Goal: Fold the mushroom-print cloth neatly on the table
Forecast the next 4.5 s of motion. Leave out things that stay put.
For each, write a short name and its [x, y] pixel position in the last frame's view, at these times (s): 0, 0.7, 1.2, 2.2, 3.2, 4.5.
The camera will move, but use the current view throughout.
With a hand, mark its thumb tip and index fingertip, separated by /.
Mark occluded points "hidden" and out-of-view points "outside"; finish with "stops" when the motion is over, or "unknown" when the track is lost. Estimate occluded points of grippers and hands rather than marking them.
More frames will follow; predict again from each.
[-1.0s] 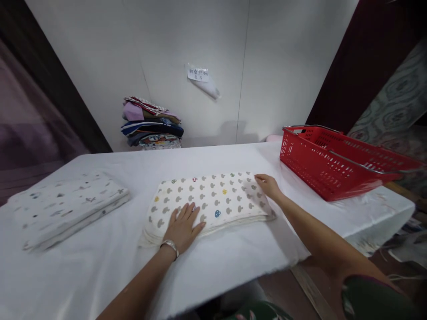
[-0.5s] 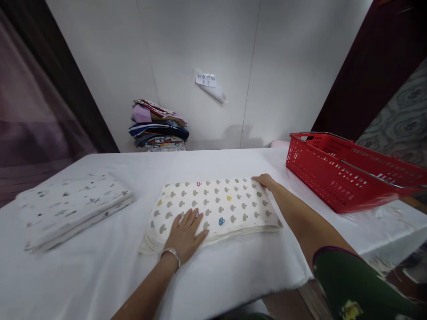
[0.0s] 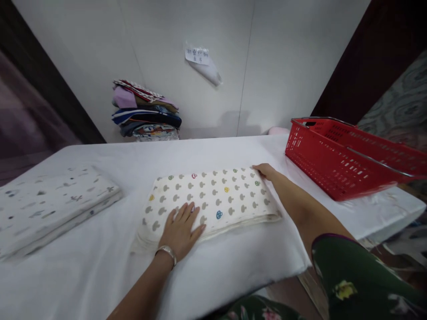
white mushroom-print cloth: [207, 200] [208, 198] [211, 199] [210, 200] [214, 201] [213, 210]
left hand: [202, 227]/[199, 209] [202, 224]/[199, 208] [201, 226]/[198, 212] [202, 227]/[199, 213] [203, 231]/[200, 217] [150, 223]/[149, 228]
right hand: [251, 166]/[253, 169] [267, 203]/[270, 190] [272, 205]/[273, 194] [270, 201]/[273, 191] [259, 183]/[260, 177] [161, 247]/[161, 238]

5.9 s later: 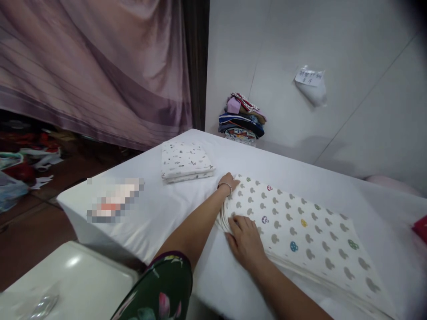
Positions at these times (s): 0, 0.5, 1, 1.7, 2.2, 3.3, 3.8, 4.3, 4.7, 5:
white mushroom-print cloth: [290, 227] [290, 228] [290, 232] [288, 233] [288, 233] [282, 222] [280, 218] stops
left hand: [239, 182]/[234, 180] [231, 193]/[228, 192] [220, 209]/[219, 214] [220, 217]/[219, 214] [222, 214]/[220, 210] [222, 208]/[218, 208] stops
right hand: [230, 233]/[226, 220] [230, 234]/[227, 220] [230, 232]/[228, 222] [229, 221]/[229, 223] [231, 219]/[229, 219] [278, 279]/[266, 262] [385, 271]/[377, 270] [362, 250]/[362, 253] [353, 238]/[355, 246] [348, 224]/[349, 232]

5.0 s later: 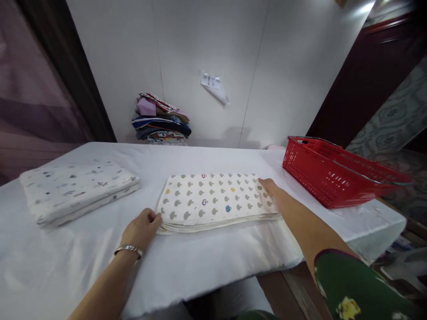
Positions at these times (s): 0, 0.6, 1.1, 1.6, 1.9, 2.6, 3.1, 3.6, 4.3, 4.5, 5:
left hand: [159, 215]/[154, 222] [160, 215]/[154, 222] [160, 215]/[154, 222] [161, 215]/[155, 221] [162, 215]/[156, 220] [162, 215]/[156, 219] [162, 215]/[157, 219] [161, 216]/[157, 220] [194, 228]/[195, 220] [198, 230]/[200, 222] [202, 228]/[202, 221]
right hand: [258, 180]/[260, 185] [255, 182]/[258, 184] [254, 178]/[257, 181] [255, 179]/[259, 183] [269, 191]/[271, 200] [273, 207]/[280, 213] [276, 211]/[283, 215] [276, 211]/[284, 217] [250, 224]/[244, 217] [246, 223]/[240, 216] [243, 222]/[237, 215]

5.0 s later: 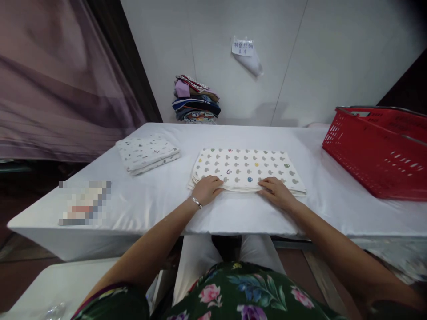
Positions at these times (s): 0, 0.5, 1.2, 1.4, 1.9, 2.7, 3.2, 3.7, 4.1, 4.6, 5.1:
white mushroom-print cloth: [245, 170] [244, 169] [243, 169] [244, 170] [244, 169] [242, 172] [242, 175] [239, 168] [239, 166] [239, 164] [240, 161]
left hand: [223, 190]/[224, 185] [223, 184]/[223, 184] [215, 189]/[217, 188] [214, 190]/[217, 189] [214, 180]/[212, 172] [218, 158]/[214, 153] [218, 153]/[215, 151] [211, 149]/[209, 145] [229, 155]/[227, 148] [209, 163]/[207, 157] [219, 175]/[219, 171]
right hand: [261, 191]/[256, 185] [261, 187]/[257, 185] [260, 192]/[254, 185] [253, 199]/[247, 185] [251, 192]/[246, 180] [245, 161]/[245, 156] [270, 158]/[269, 154] [262, 149]/[263, 146] [245, 155]/[243, 149] [270, 164]/[269, 158] [260, 173]/[255, 171]

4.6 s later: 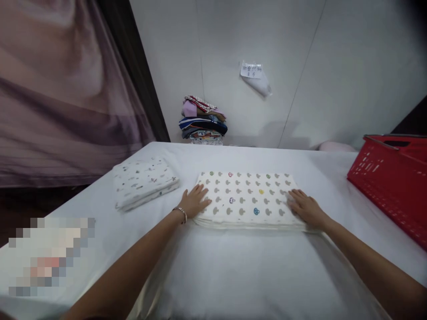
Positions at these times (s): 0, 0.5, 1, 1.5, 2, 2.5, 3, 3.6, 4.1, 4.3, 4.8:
left hand: [212, 197]/[211, 188] [225, 220]/[225, 212] [232, 225]/[233, 220] [234, 222]/[233, 219] [234, 226]/[233, 224] [233, 224]/[231, 224] [237, 224]/[235, 223] [215, 226]/[216, 221] [198, 218]/[202, 217] [197, 219]/[199, 221] [199, 229]/[204, 221]
right hand: [287, 201]/[284, 192] [277, 221]/[270, 215] [265, 226]/[259, 221] [266, 223]/[260, 222] [266, 226]/[260, 224] [265, 227]/[260, 224] [264, 224]/[260, 223] [264, 229]/[259, 224] stops

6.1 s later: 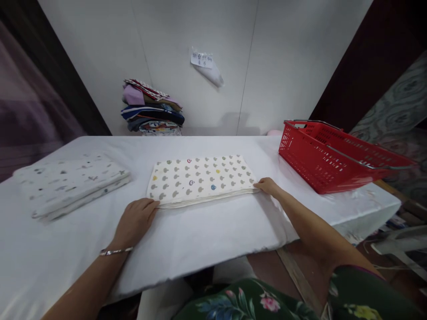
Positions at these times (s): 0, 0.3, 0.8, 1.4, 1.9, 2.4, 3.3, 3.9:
left hand: [156, 209]/[160, 204] [156, 209]/[160, 206] [155, 194]/[146, 193] [157, 202]/[149, 197] [175, 190]/[168, 182] [159, 167]/[156, 172] [174, 172]/[166, 165] [176, 175]/[166, 170]
right hand: [255, 184]/[259, 188] [256, 185]/[259, 188] [254, 186]/[257, 187] [258, 185]/[258, 181] [241, 186]/[240, 179] [228, 176]/[228, 168] [224, 174]/[224, 168] [230, 166]/[233, 160]

